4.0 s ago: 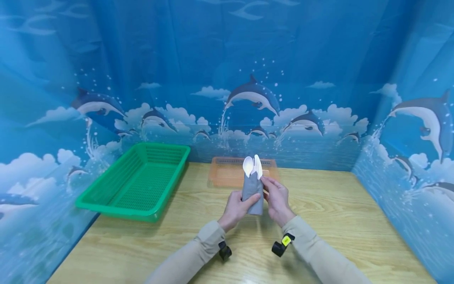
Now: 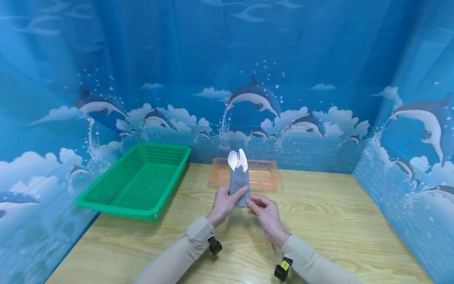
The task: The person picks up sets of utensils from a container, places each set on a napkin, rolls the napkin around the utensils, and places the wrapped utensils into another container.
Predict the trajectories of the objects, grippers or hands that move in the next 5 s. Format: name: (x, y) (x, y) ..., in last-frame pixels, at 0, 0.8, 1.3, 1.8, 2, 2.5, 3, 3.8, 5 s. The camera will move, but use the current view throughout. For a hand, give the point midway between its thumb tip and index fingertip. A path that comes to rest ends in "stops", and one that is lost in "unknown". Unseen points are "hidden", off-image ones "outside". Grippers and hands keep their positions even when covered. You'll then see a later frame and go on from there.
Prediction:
white utensils wrapped in gray napkin: (239, 179) (216, 171) (199, 168) (188, 168) (184, 170) (171, 173) (158, 175) (150, 180) (154, 193)
left hand: (245, 189) (220, 182) (203, 178) (192, 177) (188, 178) (175, 178) (160, 180) (151, 187) (150, 195)
right hand: (247, 199) (260, 190) (264, 188) (267, 188) (268, 189) (270, 190) (270, 192) (269, 194) (269, 195)

